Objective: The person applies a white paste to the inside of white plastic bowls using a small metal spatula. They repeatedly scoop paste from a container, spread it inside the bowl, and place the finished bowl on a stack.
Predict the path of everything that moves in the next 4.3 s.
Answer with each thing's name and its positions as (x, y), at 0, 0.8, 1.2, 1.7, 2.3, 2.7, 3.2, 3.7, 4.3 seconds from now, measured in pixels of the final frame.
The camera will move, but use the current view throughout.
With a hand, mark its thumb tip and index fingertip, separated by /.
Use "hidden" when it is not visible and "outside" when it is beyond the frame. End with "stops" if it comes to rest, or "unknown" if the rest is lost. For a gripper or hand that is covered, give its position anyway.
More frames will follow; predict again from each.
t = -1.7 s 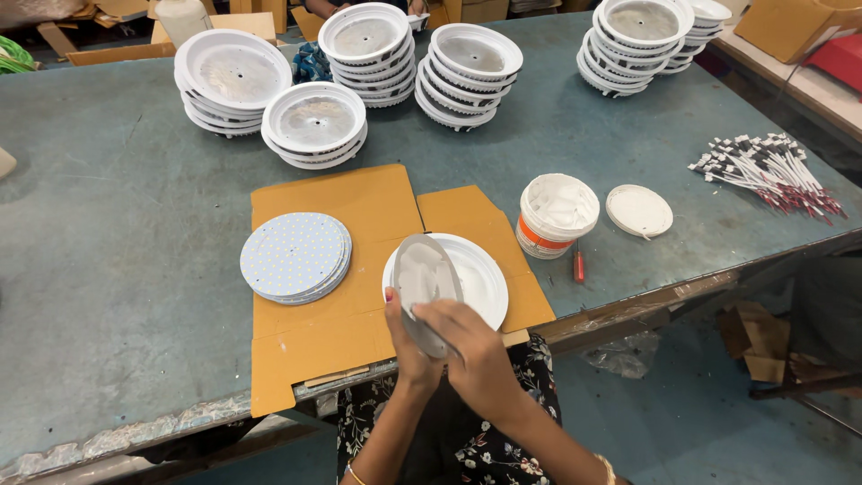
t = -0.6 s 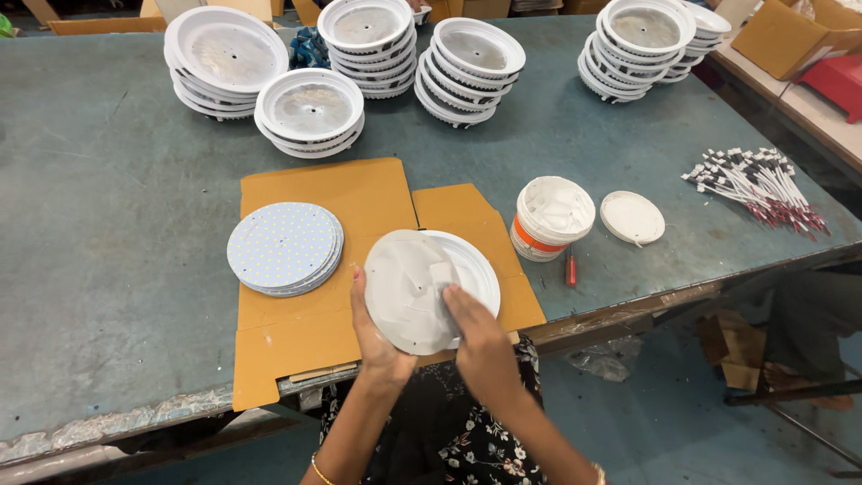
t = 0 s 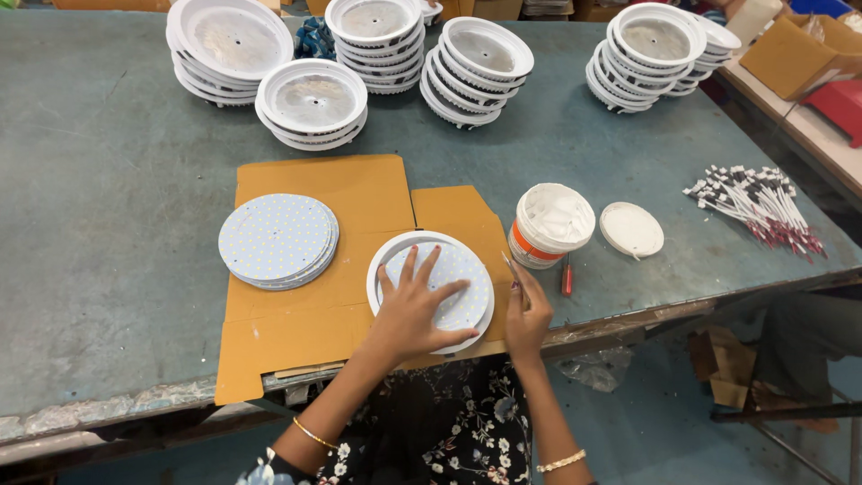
small metal spatula: (515, 275) (517, 282) (519, 273) (519, 267) (518, 269) (510, 279) (513, 275) (537, 270) (542, 277)
white plastic bowl housing: (430, 292) (369, 321) (198, 385) (18, 367) outside outside outside hidden hidden
round LED plate: (435, 291) (363, 319) (183, 387) (10, 371) outside outside outside hidden hidden
white plastic bowl housing: (312, 98) (312, 98) (312, 98) (312, 98) (312, 98) (312, 98) (312, 98) (318, 93) (333, 106)
left hand: (472, 337)/(462, 283) (311, 325)/(309, 301) (125, 420)/(111, 380) outside outside outside (256, 143)/(227, 142) (321, 120)/(285, 107) (308, 113)/(302, 85)
right hand: (516, 281)/(516, 260) (513, 282)/(512, 261) (515, 284)/(514, 265) (523, 271)/(525, 252) (517, 278)/(517, 259) (507, 282)/(508, 265) (510, 278)/(512, 262) (537, 275)/(534, 261) (543, 281)/(539, 263)

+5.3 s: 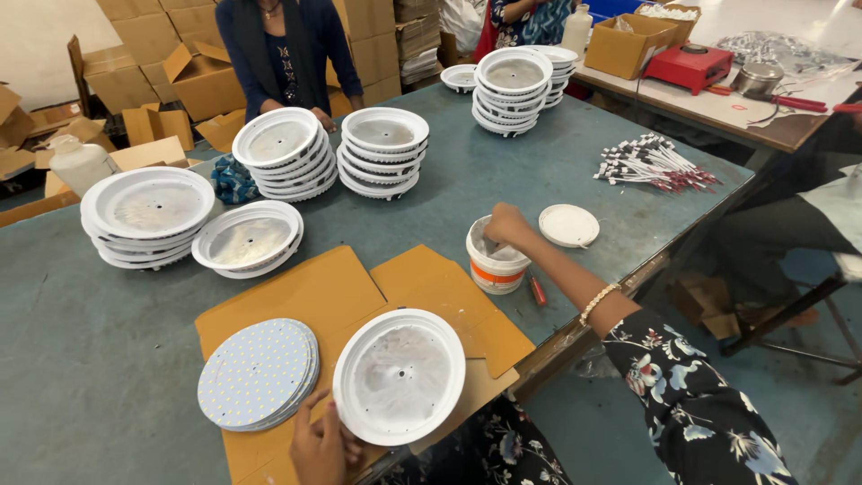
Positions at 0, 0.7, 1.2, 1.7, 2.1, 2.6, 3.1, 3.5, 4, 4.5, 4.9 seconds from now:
small metal spatula: (490, 240) (511, 226) (481, 253) (403, 351) (418, 382) (394, 332) (348, 379) (393, 420) (407, 367) (382, 429) (393, 356)
white plastic bowl housing: (399, 375) (394, 374) (391, 377) (391, 382) (390, 383) (382, 387) (374, 390) stops
left hand: (331, 404)/(330, 394) (328, 381)/(334, 389) (330, 372)/(331, 403) (328, 376)/(332, 409) (327, 376)/(330, 407) (328, 381)/(332, 409) (323, 381)/(333, 405) (323, 384)/(332, 406) (325, 385)/(332, 411) stops
right hand: (490, 234)/(495, 230) (515, 225)/(509, 217) (488, 259)/(476, 249) (429, 382)/(402, 359) (441, 398)/(422, 384) (387, 335)/(402, 345) (352, 384)/(337, 378) (413, 426)/(373, 428) (425, 368)/(409, 362) (378, 439)/(390, 431) (393, 360)/(382, 354)

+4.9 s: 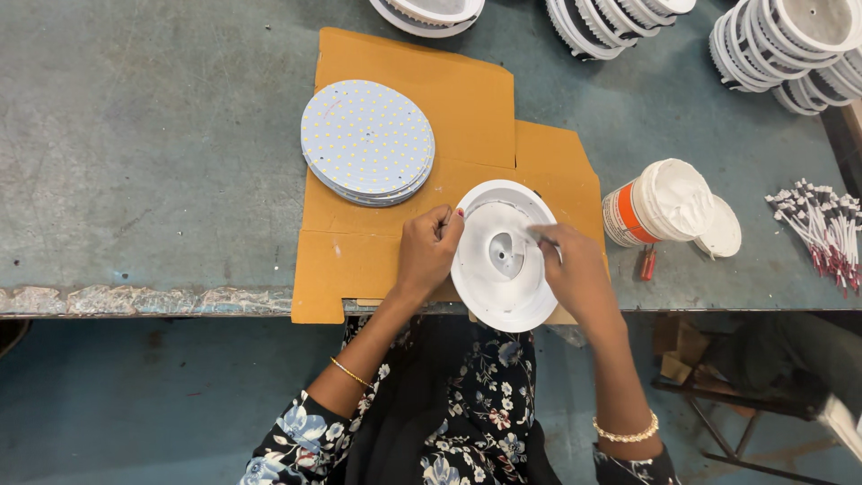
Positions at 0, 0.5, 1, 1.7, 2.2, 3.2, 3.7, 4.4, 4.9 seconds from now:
small metal spatula: (541, 237) (547, 242) (551, 261) (473, 261) (504, 230) (542, 258) (516, 289) (545, 276) (499, 269)
right hand: (540, 241)/(530, 227) (552, 253)/(541, 239) (548, 269)/(548, 259) (488, 271)/(464, 248) (516, 237)/(499, 221) (543, 266)/(529, 248) (521, 299)/(508, 281) (551, 283)/(543, 270) (494, 277)/(484, 253)

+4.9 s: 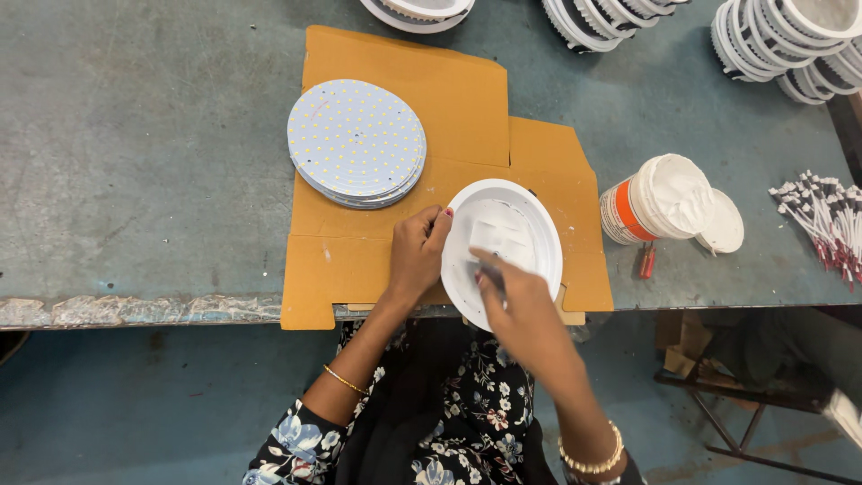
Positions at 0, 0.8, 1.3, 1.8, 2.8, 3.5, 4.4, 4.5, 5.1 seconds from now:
small metal spatula: (489, 268) (535, 214) (608, 223) (671, 184) (678, 178) (595, 206) (586, 235) (587, 235) (560, 306)
round LED plate: (356, 137) (356, 137) (356, 137) (349, 132) (352, 93) (519, 238) (530, 267) (539, 276) (524, 263)
left hand: (448, 209)/(437, 237) (449, 207)/(437, 236) (434, 163)/(378, 124) (420, 164)/(356, 77) (366, 54)/(346, 32) (462, 202)/(519, 193) (509, 262)/(531, 219) (538, 280)/(541, 214) (505, 232)/(540, 237)
right hand: (483, 276)/(474, 252) (538, 226)/(528, 209) (614, 237)/(615, 216) (669, 199)/(679, 171) (673, 182)/(699, 169) (603, 220)/(601, 196) (589, 237)/(575, 244) (582, 241)/(573, 240) (557, 304)/(562, 281)

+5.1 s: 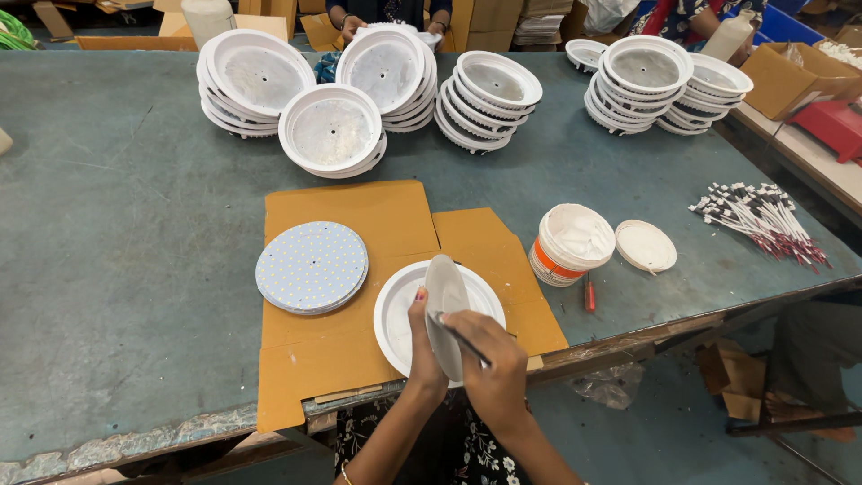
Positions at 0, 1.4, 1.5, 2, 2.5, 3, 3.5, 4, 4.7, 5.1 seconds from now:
small metal spatula: (459, 337) (486, 347) (485, 351) (502, 307) (499, 341) (494, 341) (489, 317) (479, 286) (468, 319) (469, 280)
left hand: (416, 295)/(459, 293) (437, 308)/(444, 274) (445, 308)/(446, 271) (431, 313)/(441, 270) (425, 311)/(435, 273) (456, 333)/(449, 267) (433, 321)/(442, 270) (424, 320)/(443, 285) (405, 309)/(445, 288) (404, 304)/(448, 284)
right hand: (460, 336)/(451, 316) (476, 345)/(477, 342) (475, 349)/(477, 350) (496, 312)/(494, 296) (490, 339)/(489, 330) (488, 341)/(484, 339) (480, 316)/(485, 313) (473, 286)/(467, 270) (485, 328)/(468, 308) (476, 300)/(461, 281)

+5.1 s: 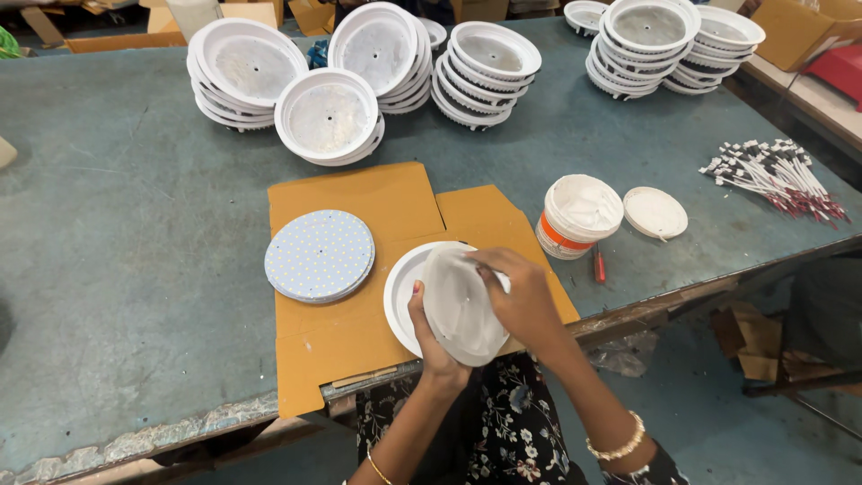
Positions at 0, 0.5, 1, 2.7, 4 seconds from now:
small metal spatula: (477, 264) (523, 318) (550, 273) hidden (544, 265)
white plastic bowl housing: (447, 302) (447, 302) (459, 307) (5, 318) hidden
round LED plate: (465, 304) (434, 291) (457, 306) (6, 318) hidden
white plastic bowl housing: (327, 115) (327, 115) (327, 115) (327, 115) (358, 110)
left hand: (412, 291)/(456, 269) (391, 281)/(432, 268) (467, 323)/(443, 276) outside (304, 125)/(296, 109)
right hand: (484, 284)/(469, 265) (534, 341)/(514, 311) (548, 279)/(550, 268) (512, 265)/(514, 254) (543, 266)/(540, 259)

